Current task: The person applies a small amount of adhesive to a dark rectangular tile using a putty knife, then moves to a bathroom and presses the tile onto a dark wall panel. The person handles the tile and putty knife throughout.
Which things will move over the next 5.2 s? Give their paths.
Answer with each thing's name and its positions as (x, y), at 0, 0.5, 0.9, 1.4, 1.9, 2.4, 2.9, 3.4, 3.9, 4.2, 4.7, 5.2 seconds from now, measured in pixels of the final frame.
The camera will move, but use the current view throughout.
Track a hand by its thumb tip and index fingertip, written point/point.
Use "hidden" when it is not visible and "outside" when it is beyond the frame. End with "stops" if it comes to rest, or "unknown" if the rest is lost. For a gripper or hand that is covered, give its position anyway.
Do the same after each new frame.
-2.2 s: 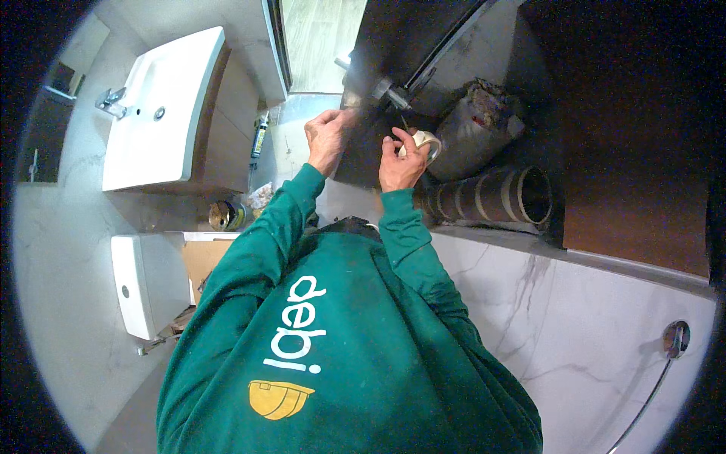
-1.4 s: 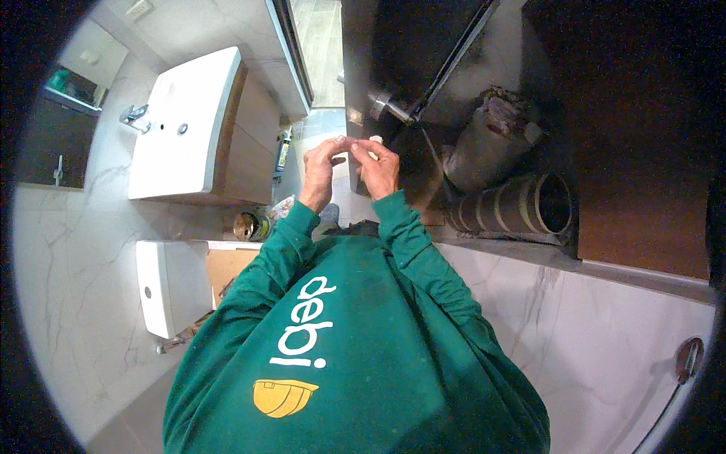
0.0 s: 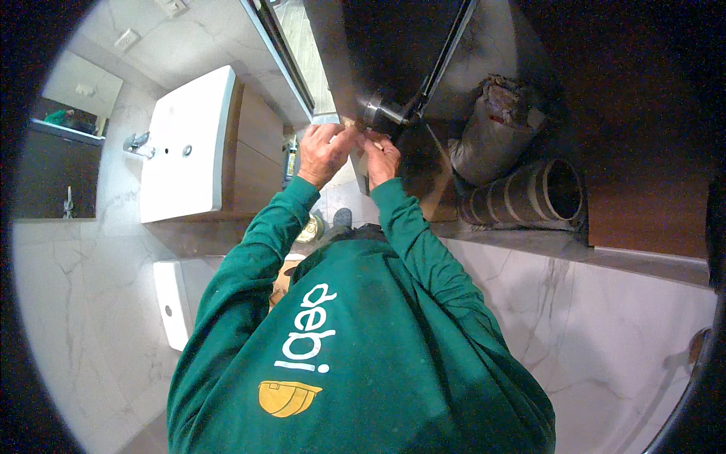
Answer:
roll of masking tape: (374, 153) (377, 147) (377, 148) (383, 147) (398, 148) (402, 146) (401, 151) (399, 156) (397, 160) (415, 163) stops
dark wooden door with metal handle: (369, 66) (371, 67) (369, 68) (369, 70) (370, 61) (382, 55) (389, 57) stops
small piece of masking tape: hidden hidden hidden hidden hidden hidden hidden hidden hidden (362, 155) (361, 126) (364, 125)
left hand: (351, 138)/(354, 129) (348, 139)/(350, 132) (346, 138)/(347, 131) (349, 138)/(348, 132) (343, 144)/(334, 139) (349, 136)/(346, 131) (356, 131)/(354, 127) (352, 140)/(355, 138) (365, 174)/(367, 174) (357, 156)/(362, 156) (356, 131)/(359, 128) (361, 131)/(364, 128)
right hand: (359, 137)/(362, 130) (355, 137)/(359, 134) (354, 137)/(359, 133) (357, 138)/(364, 134) (359, 138)/(377, 130) (359, 135)/(382, 130) (373, 138)/(382, 138) (390, 149)/(385, 150) (376, 171)/(375, 172) (390, 166)/(393, 159) stops

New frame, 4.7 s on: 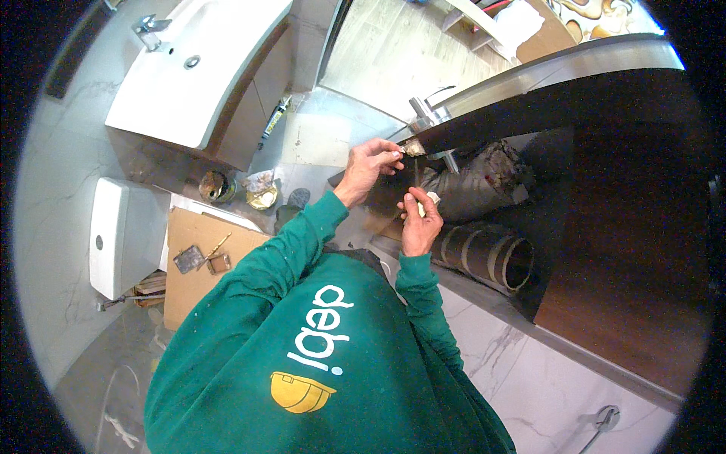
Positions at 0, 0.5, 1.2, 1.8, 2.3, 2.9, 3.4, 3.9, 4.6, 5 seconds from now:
roll of masking tape: (429, 202) (424, 202) (420, 203) (397, 234) (412, 219) (432, 200) (422, 190) (434, 191) stops
small piece of masking tape: (402, 151) (403, 150) (398, 175) (412, 182) (378, 183) (390, 179) (385, 183) (397, 159) hidden hidden
left hand: (395, 153)/(397, 151) (399, 155)/(401, 152) (393, 196)/(393, 176) (399, 213)/(408, 182) (366, 213)/(371, 182) (343, 155)/(375, 158) (357, 152)/(353, 129) (377, 148)/(381, 131) (378, 138)/(376, 140) (374, 144)/(380, 144)
right hand: (407, 196)/(410, 189) (404, 196)/(407, 189) (409, 216)/(437, 185) (399, 216)/(395, 206) (378, 226)/(374, 217) (406, 200)/(409, 189) (392, 187)/(394, 187) (397, 165)/(403, 169) (395, 169)/(400, 174) (395, 169)/(401, 175)

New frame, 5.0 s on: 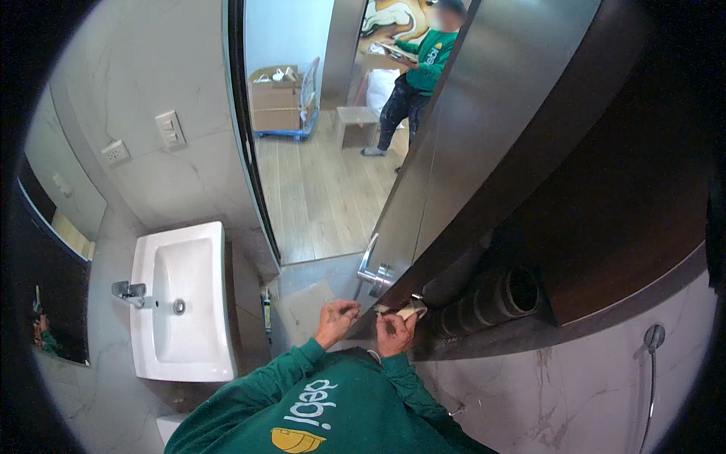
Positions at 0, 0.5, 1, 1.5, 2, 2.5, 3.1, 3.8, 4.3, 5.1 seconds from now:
left hand: (353, 308)/(358, 304) (346, 325)/(349, 320) (368, 318)/(365, 316) (382, 317)/(373, 319) (369, 314)/(364, 313) (371, 318)/(371, 317) (374, 315)/(372, 313) (377, 315)/(375, 314) stops
right hand: (379, 316)/(386, 318) (378, 324)/(384, 325) (380, 325)/(386, 327) (388, 326)/(393, 328) (394, 323)/(398, 323) (384, 321)/(390, 319) (383, 319)/(389, 315) (387, 318)/(392, 315) stops

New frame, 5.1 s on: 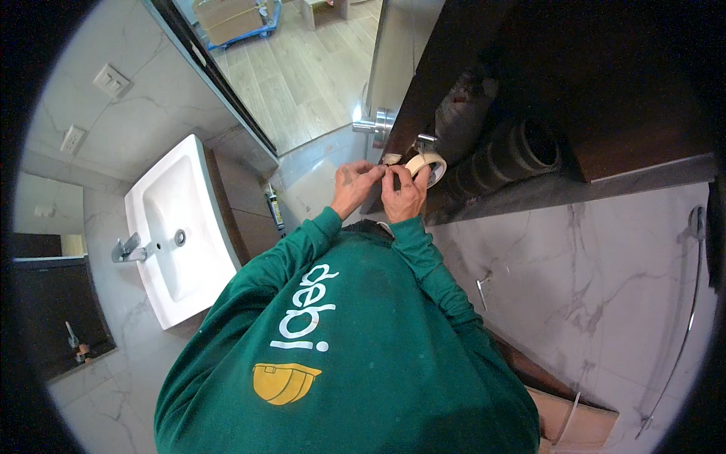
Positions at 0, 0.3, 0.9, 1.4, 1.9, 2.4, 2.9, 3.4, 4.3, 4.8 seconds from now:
roll of masking tape: (425, 169) (426, 168) (434, 172) (431, 177) (450, 188) (450, 195) (455, 198) (444, 193) (456, 188) (447, 103)
dark wooden door with metal handle: (420, 89) (420, 89) (411, 87) (397, 82) (395, 84) (381, 90) (384, 77) (403, 69) (410, 67) (416, 56)
left hand: (379, 168)/(376, 172) (379, 166)/(376, 170) (377, 166)/(375, 174) (381, 166)/(377, 168) (382, 165)/(376, 165) (378, 166)/(371, 163) (387, 193)/(383, 194) (389, 159)/(386, 164) (392, 153)/(389, 161) (386, 156)/(390, 161)
right hand: (390, 170)/(395, 166) (389, 170)/(395, 166) (396, 171)/(404, 174) (403, 179)/(407, 177) (425, 194)/(428, 191) (426, 206)/(429, 201) (438, 209)/(439, 205) (436, 204)/(431, 202) (447, 200)/(444, 194) (424, 126)/(424, 107)

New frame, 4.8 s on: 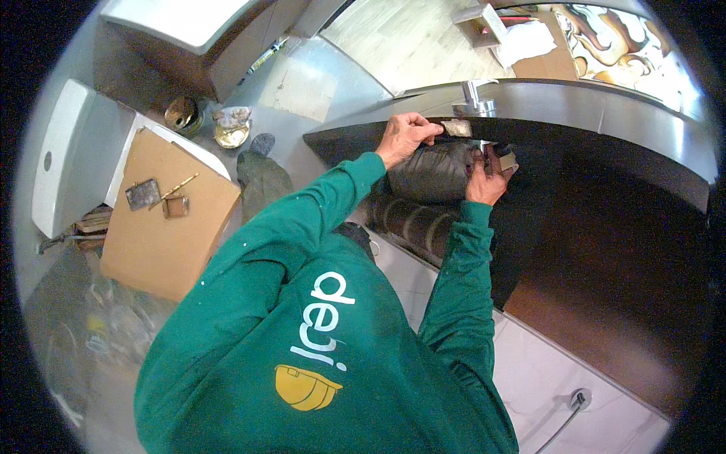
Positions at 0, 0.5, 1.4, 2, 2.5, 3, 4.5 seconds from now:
left hand: (439, 128)/(431, 133) (437, 123)/(428, 130) (440, 127)/(425, 130) (449, 123)/(446, 118) (464, 120)/(466, 111) (423, 114)/(423, 101) (398, 184)/(397, 184)
right hand: (476, 151)/(490, 144) (475, 153)/(488, 146) (471, 150)/(485, 144) (471, 149)/(486, 143) (472, 149)/(488, 142) (486, 157)/(499, 146) (404, 190)/(404, 189)

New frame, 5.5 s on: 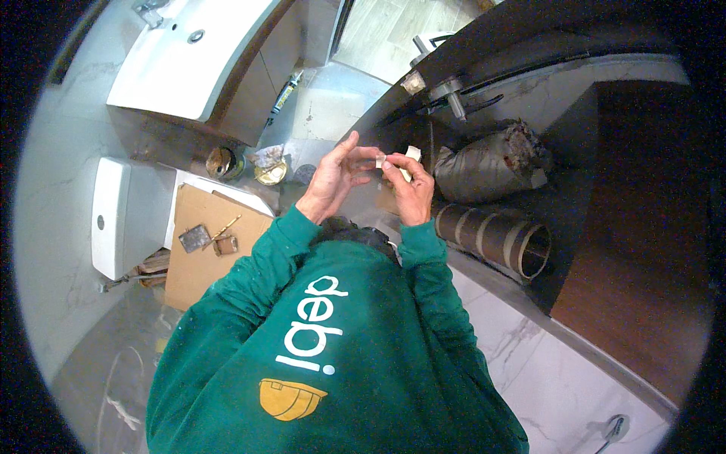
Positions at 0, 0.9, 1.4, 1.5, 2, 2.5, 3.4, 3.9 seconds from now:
roll of masking tape: (411, 160) (393, 182) (433, 146) (430, 146) (440, 156) (447, 173) (435, 134) (436, 134)
small piece of masking tape: (380, 162) (392, 148) (387, 147) (384, 149) (408, 147) (419, 161) (400, 122) (398, 124)
left hand: (349, 133)/(377, 154) (386, 152)/(387, 150) (375, 155)/(381, 143) (374, 154)/(381, 142) (406, 96)/(403, 89) (402, 95)/(400, 86) (391, 119)/(394, 117) (391, 122)/(393, 124)
right hand: (385, 168)/(386, 162) (400, 156)/(393, 151) (390, 153)/(397, 145) (389, 152)/(395, 147) (411, 153)/(411, 154) (421, 166)/(420, 167) (404, 129)/(404, 128) (406, 130)/(406, 127)

